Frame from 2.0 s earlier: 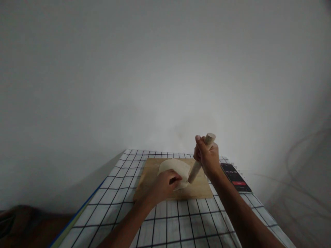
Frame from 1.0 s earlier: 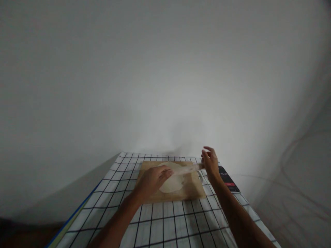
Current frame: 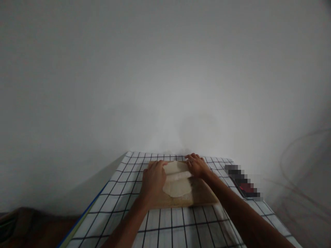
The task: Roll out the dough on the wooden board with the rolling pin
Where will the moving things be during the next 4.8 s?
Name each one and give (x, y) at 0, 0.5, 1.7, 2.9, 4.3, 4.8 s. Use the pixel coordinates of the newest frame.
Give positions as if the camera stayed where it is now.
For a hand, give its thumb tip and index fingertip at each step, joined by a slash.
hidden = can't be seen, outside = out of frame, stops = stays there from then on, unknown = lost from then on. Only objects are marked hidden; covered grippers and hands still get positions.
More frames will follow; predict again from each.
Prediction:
wooden rolling pin: (177, 176) (176, 175) (177, 171) (181, 175) (178, 166) (178, 170)
left hand: (162, 168)/(167, 165) (163, 169)/(167, 163) (169, 157)/(167, 159) (169, 161)/(171, 159) (172, 155)/(168, 157) (169, 158)/(168, 159)
right hand: (188, 161)/(186, 159) (183, 161)/(179, 159) (182, 155)/(183, 159) (192, 168)/(190, 165) (183, 155)/(184, 158) unknown

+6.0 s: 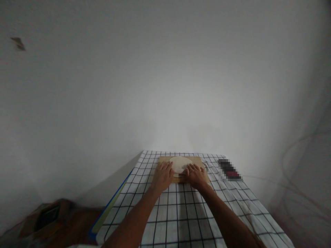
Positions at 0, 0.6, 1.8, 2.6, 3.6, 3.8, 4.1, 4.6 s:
wooden rolling pin: (179, 176) (179, 167) (180, 162) (180, 167) (181, 161) stops
left hand: (172, 171)/(174, 165) (173, 163)/(174, 158) (174, 155)/(175, 155) (174, 163)/(175, 159) (175, 152)/(174, 155) (175, 154)/(175, 155) (175, 156)/(176, 155) (176, 158)/(177, 155)
right hand: (187, 169)/(186, 167) (187, 162)/(187, 158) (187, 154)/(189, 156) (188, 163)/(189, 161) (188, 152)/(189, 154) (187, 152)/(189, 155) (188, 154)/(189, 155) (189, 158)/(189, 158)

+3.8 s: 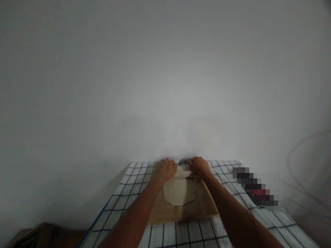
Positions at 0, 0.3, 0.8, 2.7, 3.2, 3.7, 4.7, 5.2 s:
wooden rolling pin: (183, 174) (183, 176) (183, 179) hidden (181, 170) (182, 173) (181, 179) (181, 183)
left hand: (174, 166)/(173, 167) (174, 169)/(175, 168) (175, 174)/(176, 168) unknown
right hand: (190, 162)/(192, 164) (192, 164)/(193, 165) (194, 172)/(194, 170) unknown

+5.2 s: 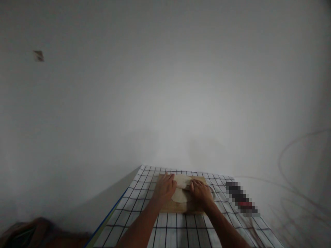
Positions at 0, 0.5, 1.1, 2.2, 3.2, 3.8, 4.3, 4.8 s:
wooden rolling pin: (183, 186) (178, 199) (195, 171) (201, 171) stops
flat round sheet of dough: (182, 189) (182, 189) (182, 189) (183, 190) hidden (190, 188) (183, 189) (183, 194)
left hand: (174, 181)/(176, 177) (168, 195)/(173, 184) (183, 195)/(184, 185) (183, 181)/(180, 180) unknown
right hand: (192, 184)/(191, 183) (192, 200)/(188, 195) (204, 181)/(200, 174) (206, 182)/(204, 175) stops

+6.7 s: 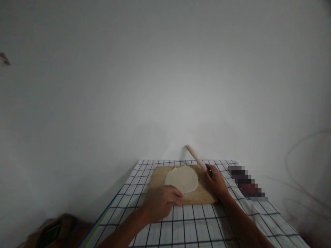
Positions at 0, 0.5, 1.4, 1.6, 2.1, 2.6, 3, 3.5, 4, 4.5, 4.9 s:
wooden rolling pin: (200, 161) (199, 161) (199, 160) (199, 161) (199, 161) (192, 177) (189, 191) (191, 189) (191, 190) (190, 182) (192, 187)
left hand: (174, 197)/(183, 200) (166, 175)/(172, 174) (166, 176)/(172, 172) (165, 176)/(173, 173) (166, 177)/(173, 173) (160, 169)/(164, 164) (182, 176)/(186, 169) (181, 177)/(185, 167) (181, 178)/(184, 169) (180, 170)/(182, 163) (181, 176)/(184, 167)
right hand: (205, 171)/(204, 165) (205, 171)/(204, 165) (204, 171)/(204, 165) (204, 171)/(204, 165) (205, 172)/(204, 166) (207, 188)/(202, 180) (198, 190)/(197, 191) (200, 181)/(197, 175) (200, 179)/(197, 175) (195, 169)/(192, 166) (200, 179)/(198, 170)

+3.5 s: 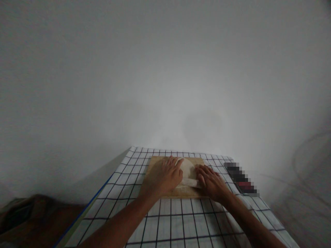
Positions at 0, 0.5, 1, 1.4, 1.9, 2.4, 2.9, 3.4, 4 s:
wooden rolling pin: (188, 183) (188, 184) (187, 176) (189, 181) (188, 178) (185, 171) (187, 176) (188, 180) (186, 168)
left hand: (180, 170)/(183, 161) (179, 172)/(183, 162) (178, 162)/(180, 155) (180, 170)/(183, 161) (180, 169)/(183, 160) (178, 158)/(179, 153) (180, 164)/(181, 156) (180, 171)/(183, 162) (180, 156)/(179, 153)
right hand: (200, 176)/(195, 170) (199, 174)/(196, 169) (193, 163)/(190, 160) (199, 174)/(196, 164) (196, 168)/(193, 161) (191, 156)/(189, 159) (196, 166)/(192, 161) (197, 173)/(194, 166) (189, 153)/(191, 157)

